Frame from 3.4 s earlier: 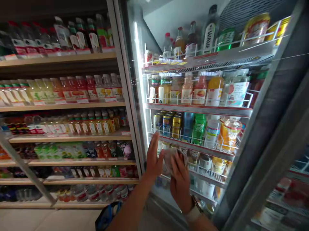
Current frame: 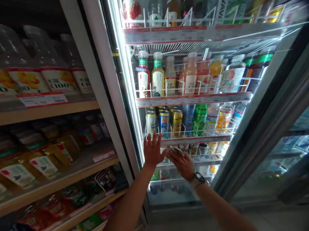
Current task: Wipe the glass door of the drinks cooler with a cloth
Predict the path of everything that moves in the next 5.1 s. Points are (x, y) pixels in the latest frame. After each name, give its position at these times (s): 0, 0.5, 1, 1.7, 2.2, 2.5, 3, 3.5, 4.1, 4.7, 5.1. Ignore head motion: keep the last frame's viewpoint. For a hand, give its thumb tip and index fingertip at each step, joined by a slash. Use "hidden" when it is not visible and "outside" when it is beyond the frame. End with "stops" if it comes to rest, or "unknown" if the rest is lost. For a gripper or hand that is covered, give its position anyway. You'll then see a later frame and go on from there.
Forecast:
pale grey cleaning cloth: (176, 153) (186, 138) (212, 115) (213, 137) (215, 143) (217, 140) (221, 138) (214, 125) (214, 143) (221, 149) (245, 112)
left hand: (167, 149)/(160, 135) (177, 148)/(172, 134) (198, 140)/(196, 126) (197, 136)/(198, 125) (197, 137)/(196, 125) (196, 137)/(194, 124) (195, 137)/(192, 125) (196, 137)/(193, 124) (196, 136)/(196, 124) (196, 136)/(197, 124) (215, 134)/(222, 123)
right hand: (175, 160)/(166, 156) (184, 146)/(176, 139) (208, 127)/(202, 117) (211, 142)/(201, 138) (210, 149)/(201, 145) (216, 146)/(206, 142) (213, 144)/(206, 139) (212, 135)/(203, 131) (215, 144)/(206, 144) (220, 151)/(210, 153) (243, 122)/(239, 113)

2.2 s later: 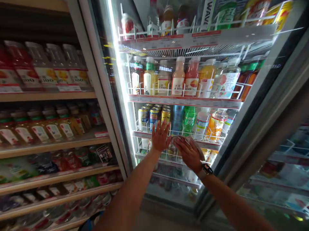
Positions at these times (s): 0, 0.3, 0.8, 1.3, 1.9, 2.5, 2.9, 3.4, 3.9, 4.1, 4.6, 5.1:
pale grey cleaning cloth: (188, 146) (189, 142) (191, 141) (187, 127) (185, 144) (195, 153) (218, 120) (222, 147) (233, 135) (214, 157) (211, 111) (173, 148)
left hand: (171, 136)/(169, 124) (171, 135)/(169, 124) (170, 136)/(169, 124) (169, 135)/(168, 123) (169, 134)/(169, 123) (169, 134)/(169, 123) (184, 136)/(186, 125) (195, 139)/(198, 128) (195, 139)/(198, 128) (196, 139)/(198, 128) (183, 142)/(184, 129) (154, 135)/(150, 125)
right hand: (183, 150)/(173, 143) (187, 148)/(177, 142) (185, 145)/(176, 138) (184, 137)/(173, 131) (186, 146)/(175, 143) (194, 155)/(183, 154) (216, 130)/(209, 120) (215, 154)/(215, 144) (220, 143)/(222, 132) (211, 165)/(206, 156) (201, 121)/(201, 107) (177, 155)/(165, 148)

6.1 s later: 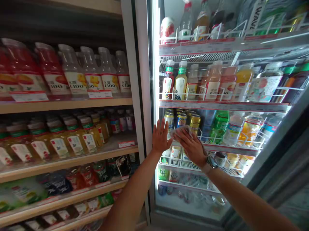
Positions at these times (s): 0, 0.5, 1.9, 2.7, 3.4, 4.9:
pale grey cleaning cloth: (183, 133) (178, 143) (184, 141) (183, 150) (184, 143) (183, 146)
left hand: (174, 138)/(167, 122) (174, 139)/(165, 123) (171, 147)/(168, 137) stops
right hand: (184, 142)/(173, 134) (181, 153)/(169, 146) (183, 148)/(175, 139) (180, 157)/(176, 146) (181, 150)/(178, 140) (180, 153)/(177, 143)

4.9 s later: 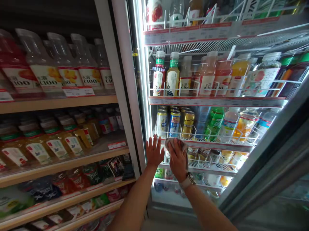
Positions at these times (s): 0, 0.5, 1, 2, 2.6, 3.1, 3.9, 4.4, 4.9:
pale grey cleaning cloth: (176, 146) (173, 135) (171, 136) (165, 136) (166, 150) (167, 138) (166, 143) (151, 128) (153, 157)
left hand: (162, 148)/(159, 138) (160, 149)/(159, 139) (179, 146)/(173, 132) (173, 141)/(171, 130) (173, 153)/(173, 144) (175, 142)/(173, 132) (173, 147)/(171, 137) (158, 130)/(152, 119) (157, 157)/(154, 150)
right hand: (173, 153)/(168, 143) (168, 145)/(168, 133) (186, 136)/(185, 123) (180, 142)/(185, 132) (180, 143)/(184, 132) (179, 145)/(182, 133) stops

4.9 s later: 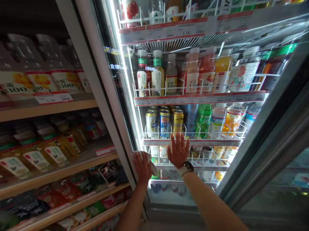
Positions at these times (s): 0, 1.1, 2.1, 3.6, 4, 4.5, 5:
pale grey cleaning cloth: (143, 161) (152, 135) (156, 154) (154, 140) (154, 149) (155, 151) (148, 131)
left hand: (148, 161)/(143, 154) (163, 138)/(155, 128) (160, 155)/(166, 148) (163, 144)/(164, 135) (161, 153)/(165, 145) (160, 155)/(163, 148) (157, 136)/(155, 126)

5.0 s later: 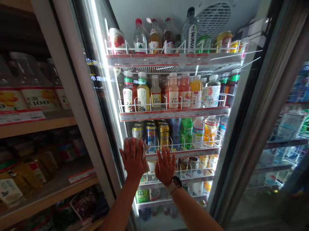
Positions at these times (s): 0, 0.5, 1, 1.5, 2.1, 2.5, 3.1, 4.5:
pale grey cleaning cloth: (135, 148) (143, 172) (128, 152) (139, 185) (128, 157) (129, 185) (148, 164) (174, 148)
left hand: (144, 153)/(141, 142) (151, 174)/(152, 167) (136, 154)/(132, 143) (146, 187)/(148, 180) (134, 160)/(131, 148) (132, 186)/(136, 178) (155, 167)/(155, 158) (180, 153)/(183, 142)
right hand: (158, 162)/(157, 151) (158, 162)/(157, 151) (158, 163)/(157, 152) (158, 163)/(158, 152) (158, 163)/(158, 151) (158, 163)/(158, 151) (158, 163)/(156, 151) (197, 152)/(198, 140)

